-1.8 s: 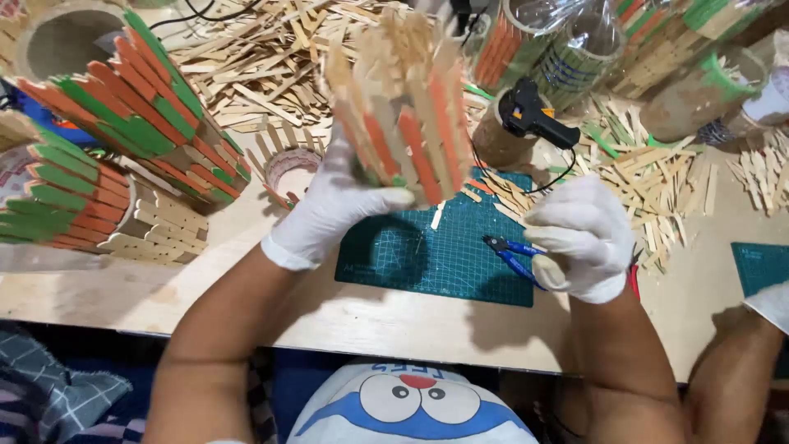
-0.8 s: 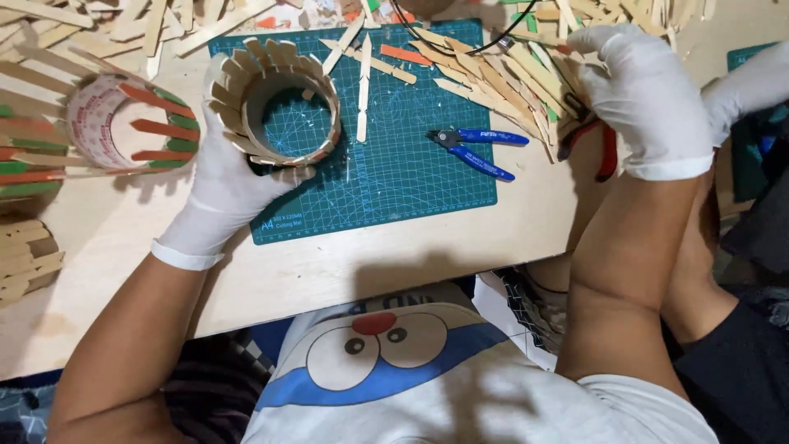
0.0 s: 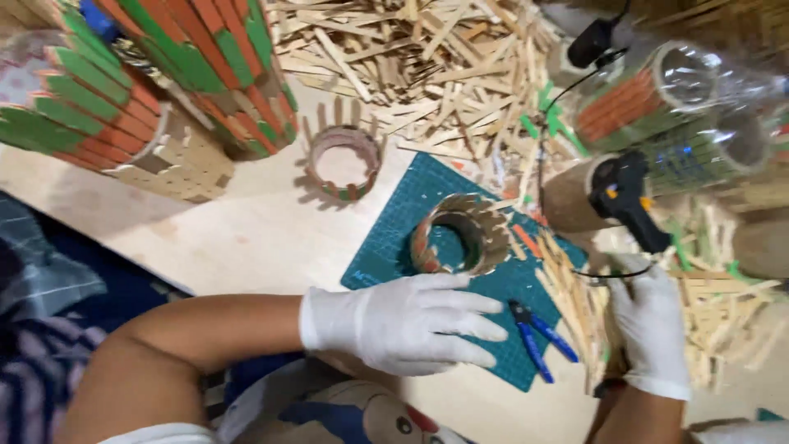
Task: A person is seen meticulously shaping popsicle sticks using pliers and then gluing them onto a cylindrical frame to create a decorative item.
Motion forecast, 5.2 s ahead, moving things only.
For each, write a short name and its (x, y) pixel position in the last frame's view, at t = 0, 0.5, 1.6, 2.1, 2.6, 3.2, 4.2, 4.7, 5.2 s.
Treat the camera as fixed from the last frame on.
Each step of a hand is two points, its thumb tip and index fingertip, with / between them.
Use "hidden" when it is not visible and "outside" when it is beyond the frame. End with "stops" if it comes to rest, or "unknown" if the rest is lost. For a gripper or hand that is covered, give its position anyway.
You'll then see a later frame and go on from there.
blue-handled cutting pliers: (536, 335) (536, 335) (536, 335) (536, 335) (536, 335) hidden (516, 322) (511, 292) (510, 300)
green popsicle stick: hidden hidden hidden hidden (666, 271) (514, 313) (472, 263) (469, 263) (470, 272)
left hand: (455, 365)/(491, 361) (442, 319)/(458, 250) (457, 231)/(483, 224) (405, 193)/(412, 194) (399, 219)/(422, 194) (499, 340)/(529, 296) (452, 267)/(469, 268) (449, 265)/(474, 262) (449, 272)/(478, 269)
right hand: (616, 279)/(609, 254) (599, 277)/(589, 252) (654, 281)/(651, 263) (637, 285)/(632, 267) (672, 284)/(665, 276) (542, 314)/(555, 298) (518, 341)/(508, 289) (508, 312)/(495, 267) (507, 320)/(496, 278)

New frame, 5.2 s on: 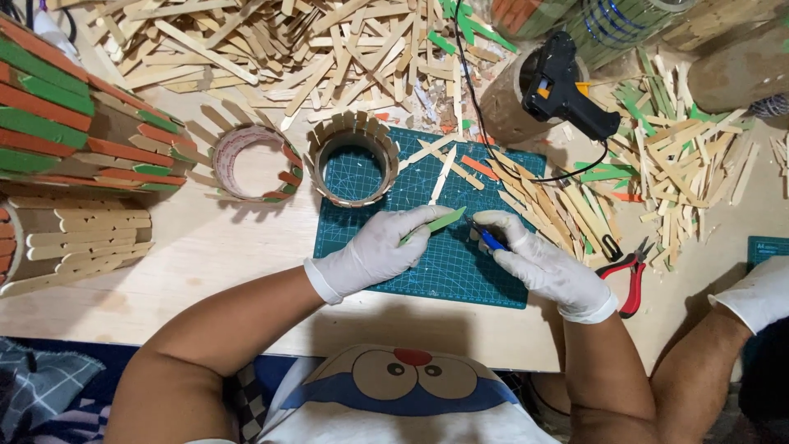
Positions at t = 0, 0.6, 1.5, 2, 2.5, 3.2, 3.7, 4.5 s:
blue-handled cutting pliers: (488, 237) (478, 230) (474, 233) (480, 234) (479, 237) (473, 248) (478, 249) (482, 240)
right hand: (492, 256)/(471, 217) (491, 245)/(473, 208) (482, 242)/(468, 208) (476, 240)/(472, 213) (473, 245)/(471, 218) (479, 254)/(467, 225) (483, 253)/(467, 224) (476, 230)/(466, 209)

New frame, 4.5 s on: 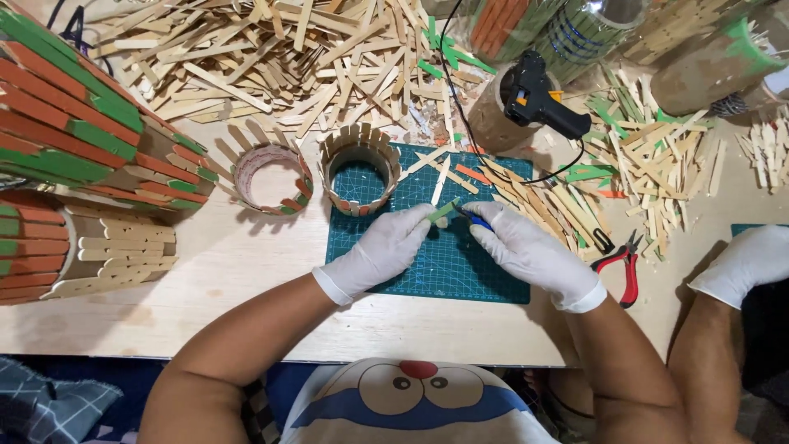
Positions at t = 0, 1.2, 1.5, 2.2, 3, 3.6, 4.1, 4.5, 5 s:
right hand: (472, 223)/(461, 207) (452, 221)/(464, 222) (454, 216)/(461, 217) (459, 224)/(458, 212) (462, 228)/(459, 210) (466, 230)/(460, 209) (470, 229)/(465, 211) (461, 227)/(471, 209) (447, 227)/(468, 204)

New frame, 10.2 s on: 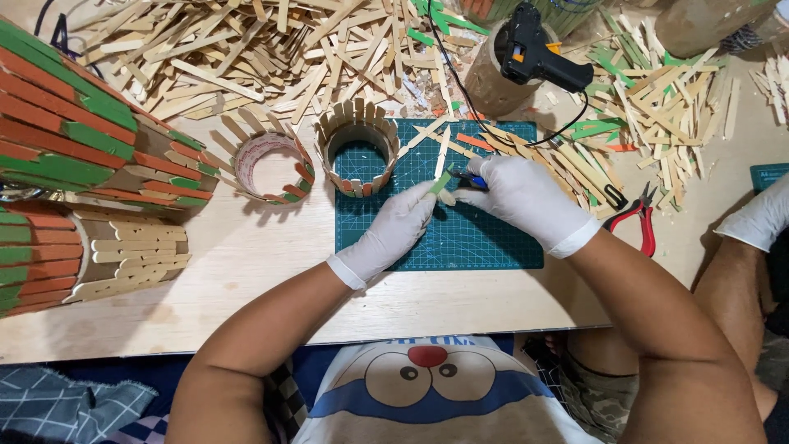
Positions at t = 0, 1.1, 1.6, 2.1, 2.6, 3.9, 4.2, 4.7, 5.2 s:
blue-handled cutting pliers: (473, 180) (466, 198) (463, 195) (473, 196) (471, 196) (463, 198) (467, 208) (468, 208) (466, 199)
right hand: (463, 195)/(471, 187) (455, 201)/(446, 179) (456, 201)/(449, 178) (464, 202)/(457, 185) (463, 201)/(452, 187) (455, 209)/(445, 183) (456, 223)/(444, 192) (462, 222)/(444, 200) (460, 211)/(444, 181)

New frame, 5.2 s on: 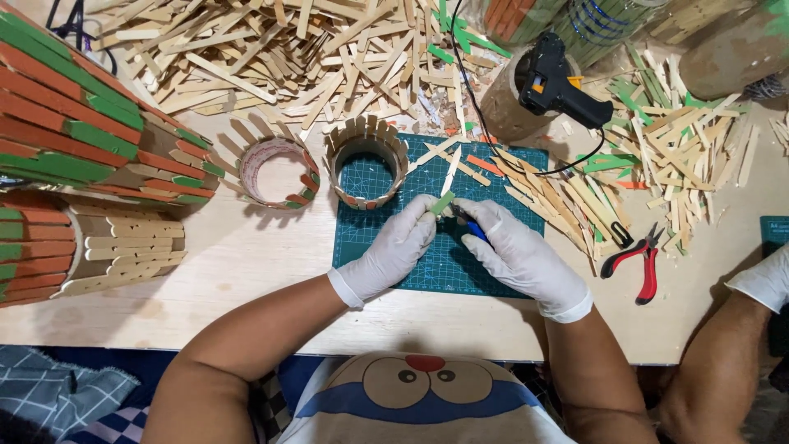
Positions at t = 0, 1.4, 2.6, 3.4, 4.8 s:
blue-handled cutting pliers: (471, 226) (470, 225) (480, 231) (484, 235) (479, 227)
right hand: (464, 238)/(451, 204) (462, 238)/(455, 204) (472, 240)/(457, 204) (480, 244)/(463, 219) (473, 237)/(457, 209)

